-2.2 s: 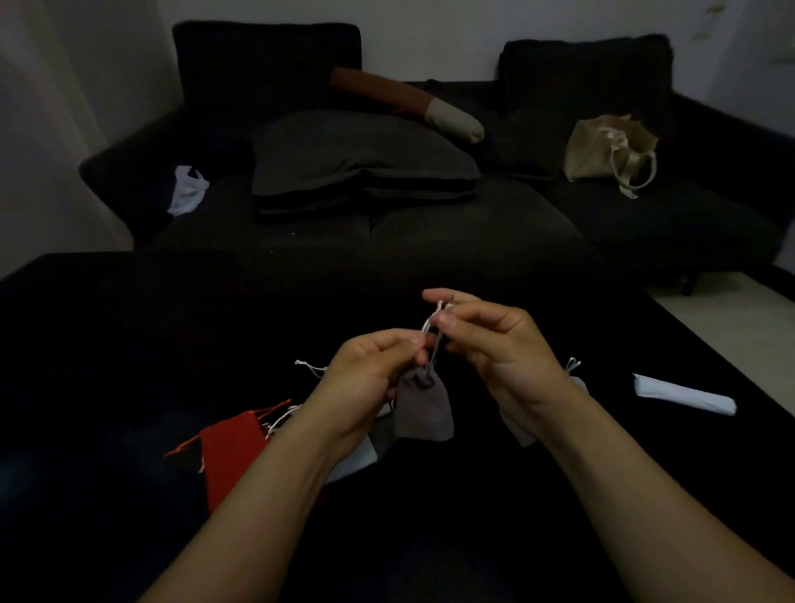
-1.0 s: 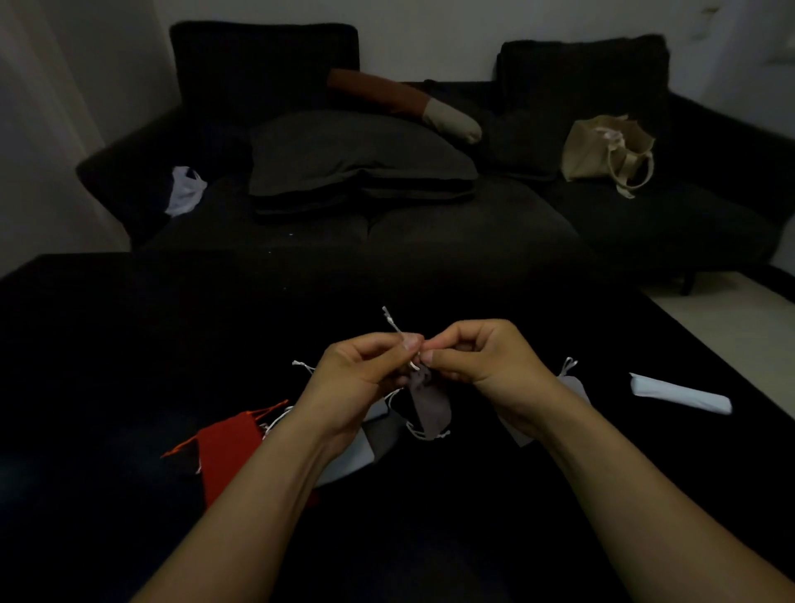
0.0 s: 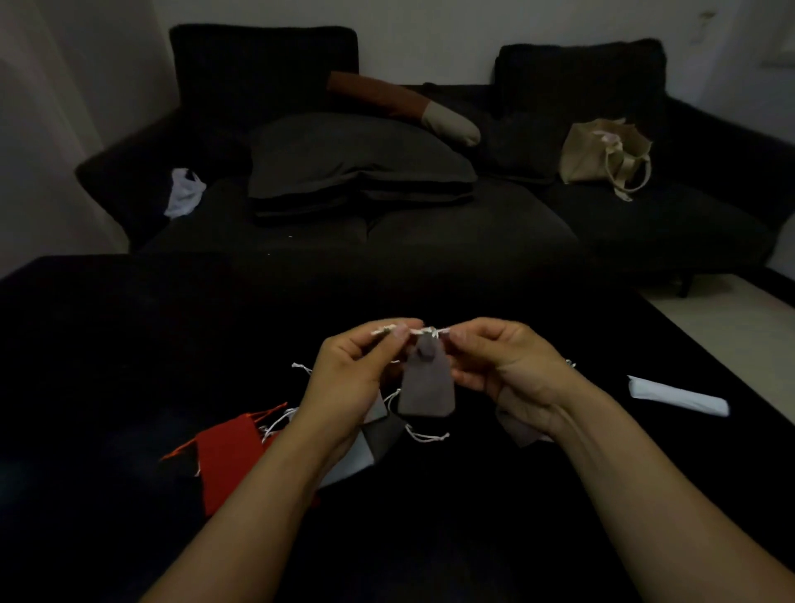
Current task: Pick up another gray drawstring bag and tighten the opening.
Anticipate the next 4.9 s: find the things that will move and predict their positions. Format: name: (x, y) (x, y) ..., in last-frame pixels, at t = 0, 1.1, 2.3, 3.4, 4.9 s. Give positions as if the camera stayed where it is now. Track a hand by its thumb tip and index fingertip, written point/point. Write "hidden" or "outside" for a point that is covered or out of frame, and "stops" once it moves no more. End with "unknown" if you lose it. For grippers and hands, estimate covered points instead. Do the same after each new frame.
small dark gray drawstring bag: (427, 379) (415, 368) (409, 413) (415, 410) (438, 404)
left hand: (399, 326)/(418, 322) (408, 378)/(411, 374) (421, 362)/(432, 367) (413, 358)/(430, 360) (427, 357)/(429, 329)
right hand: (452, 336)/(444, 341) (422, 364)/(419, 338) (437, 371)/(423, 347) (425, 349)/(415, 347) (432, 350)/(430, 351)

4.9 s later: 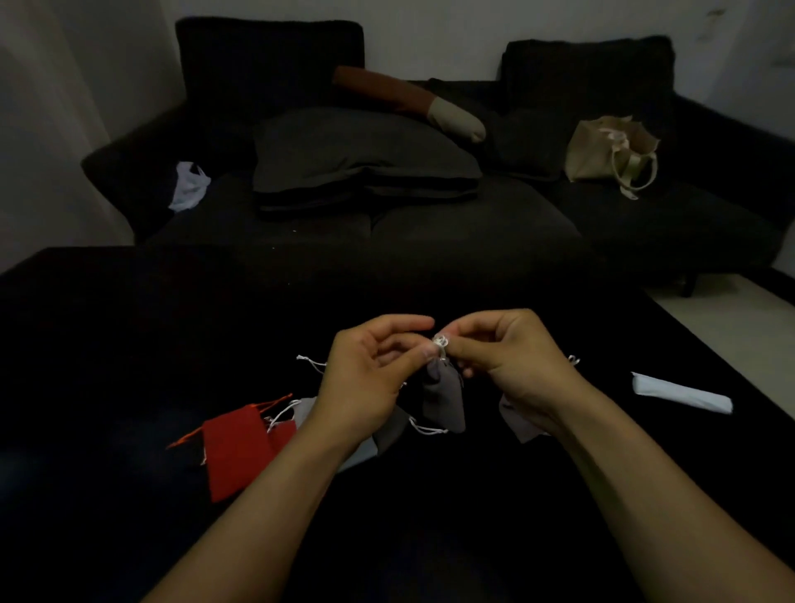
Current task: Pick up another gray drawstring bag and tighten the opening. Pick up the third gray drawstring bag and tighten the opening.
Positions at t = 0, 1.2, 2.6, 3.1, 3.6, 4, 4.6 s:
small dark gray drawstring bag: (443, 395) (434, 393) (427, 362) (485, 393) (486, 405) stops
small dark gray drawstring bag: (391, 428) (391, 428) (391, 428) (391, 428) (380, 420) (378, 394) (400, 361)
left hand: (433, 349)/(435, 321) (424, 344)/(436, 332) (397, 325)/(417, 329) (400, 451)/(385, 396) (366, 457)/(367, 390) (388, 340)/(403, 341) (344, 315)/(373, 320)
right hand: (438, 342)/(436, 343) (432, 330)/(428, 357) (440, 321)/(437, 342) (466, 379)/(493, 392) (399, 414)/(410, 412) (408, 364)/(403, 359) (464, 330)/(462, 357)

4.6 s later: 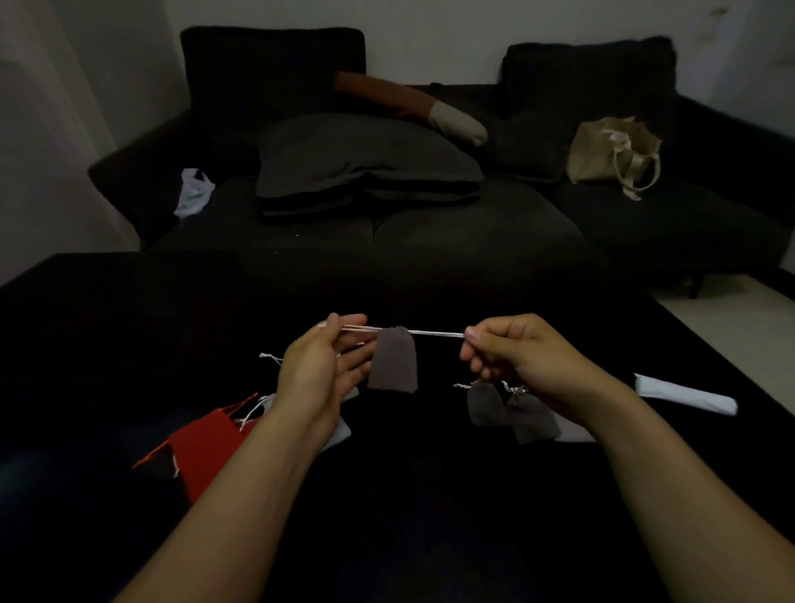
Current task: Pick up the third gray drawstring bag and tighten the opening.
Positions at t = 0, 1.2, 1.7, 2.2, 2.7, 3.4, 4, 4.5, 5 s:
small dark gray drawstring bag: (394, 362) (425, 358) (430, 403) (445, 419) (416, 394) (423, 379) (433, 392) (438, 401) (415, 339)
left hand: (343, 318)/(372, 322) (382, 311)/(414, 314) (415, 332)/(416, 367) (434, 341)/(447, 372) (405, 332)/(420, 335) (412, 354)/(415, 342) (413, 346)/(413, 323) (422, 353)/(422, 329) (352, 298)/(368, 296)
right hand: (462, 332)/(461, 359) (439, 322)/(438, 292) (428, 328)/(415, 321) (434, 340)/(422, 337) (423, 356)/(418, 346) (424, 370)/(434, 351) (418, 349)/(409, 351) (425, 325)/(421, 350) (461, 288)/(446, 302)

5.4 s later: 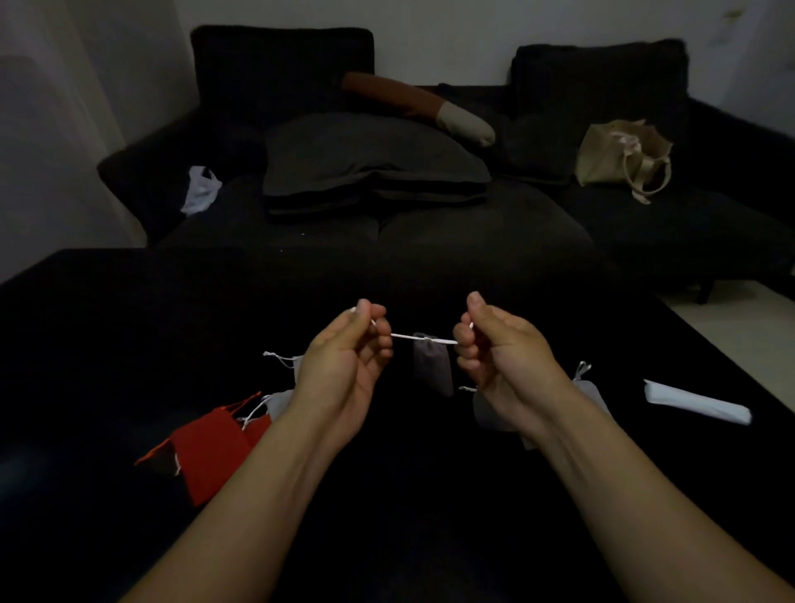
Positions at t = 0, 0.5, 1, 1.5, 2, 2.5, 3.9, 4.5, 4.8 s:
small dark gray drawstring bag: (434, 367) (436, 381) (434, 383) (427, 389) (406, 377) (430, 387) (440, 424) (432, 405) (432, 418)
left hand: (366, 303)/(383, 310) (415, 375)/(423, 351) (415, 348)/(414, 378) (415, 352)/(416, 374) (407, 324)/(432, 337) (419, 338)/(430, 352) (423, 380)/(430, 380) (417, 359)/(418, 340) (422, 372)/(426, 346)
right hand: (467, 292)/(464, 320) (424, 354)/(451, 387) (428, 352)/(448, 376) (426, 353)/(443, 372) (420, 349)/(435, 374) (429, 346)/(432, 370) (421, 367)/(417, 368) (449, 364)/(439, 360) (425, 381)/(418, 376)

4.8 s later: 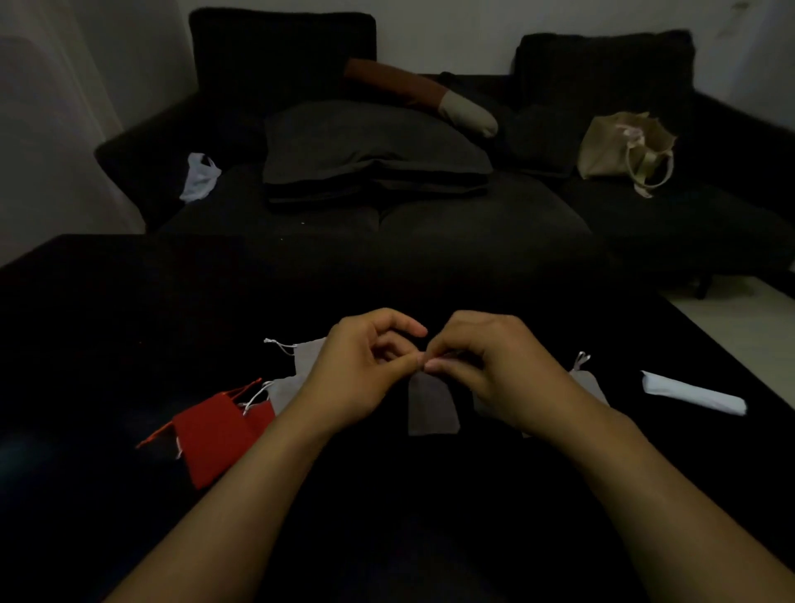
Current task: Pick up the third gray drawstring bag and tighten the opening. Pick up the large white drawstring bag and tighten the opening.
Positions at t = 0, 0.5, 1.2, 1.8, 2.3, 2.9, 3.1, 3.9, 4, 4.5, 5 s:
small dark gray drawstring bag: (432, 404) (452, 406) (437, 372) (441, 371) (454, 373) (450, 374) (452, 363) (465, 405) (464, 403) (463, 389) (463, 389)
large whitish-gray drawstring bag: (286, 394) (286, 394) (286, 394) (286, 394) (286, 394) (286, 394) (286, 394) (286, 394) (286, 394) (283, 411) (297, 360)
left hand: (423, 359)/(428, 333) (434, 361)/(441, 328) (427, 339)/(434, 328) (426, 342)/(430, 329) (431, 349)/(444, 329) (426, 350)/(442, 337) (424, 339)/(439, 338) (374, 375)/(379, 340) (347, 394)/(333, 346) (282, 457)/(280, 376) (314, 300)/(338, 305)
right hand: (426, 368)/(419, 362) (442, 353)/(437, 353) (441, 339)/(424, 350) (433, 353)/(419, 350) (437, 326)/(424, 354) (429, 331)/(428, 346) (435, 322)/(430, 332) (443, 394)/(458, 389) (434, 382)/(457, 367) (319, 407)/(334, 400) (346, 339)/(339, 328)

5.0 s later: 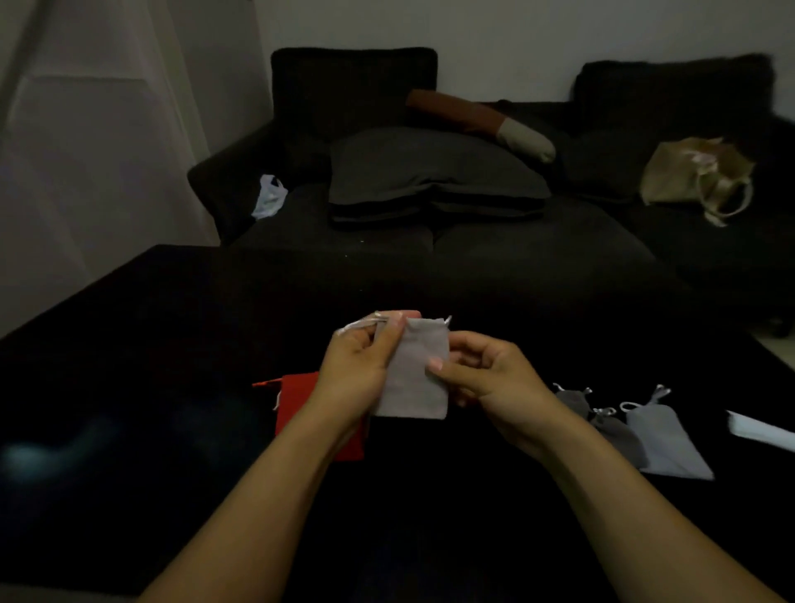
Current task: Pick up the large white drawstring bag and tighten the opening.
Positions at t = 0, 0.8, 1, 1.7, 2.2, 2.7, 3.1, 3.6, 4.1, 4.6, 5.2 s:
large whitish-gray drawstring bag: (414, 369) (562, 352) (559, 352) (548, 382) (531, 433) (501, 440) (495, 431) (524, 427) (540, 439) (518, 436) (540, 415)
left hand: (402, 315)/(422, 321) (458, 299)/(480, 298) (438, 298)/(467, 295) (420, 295)/(432, 322) (463, 323)/(483, 350) (440, 329)/(460, 347) (434, 319)/(448, 343) (484, 333)/(505, 347) (512, 353)/(528, 372) (493, 350)/(509, 359) (486, 349)/(498, 346)
right hand: (430, 354)/(422, 343) (589, 301)/(565, 293) (591, 297)/(573, 290) (583, 306)/(573, 318) (538, 338)/(534, 348) (530, 341)/(529, 354) (526, 326)/(523, 344) (524, 321)/(504, 324) (506, 341)/(496, 343) (524, 350)/(517, 329) (501, 376)/(502, 381)

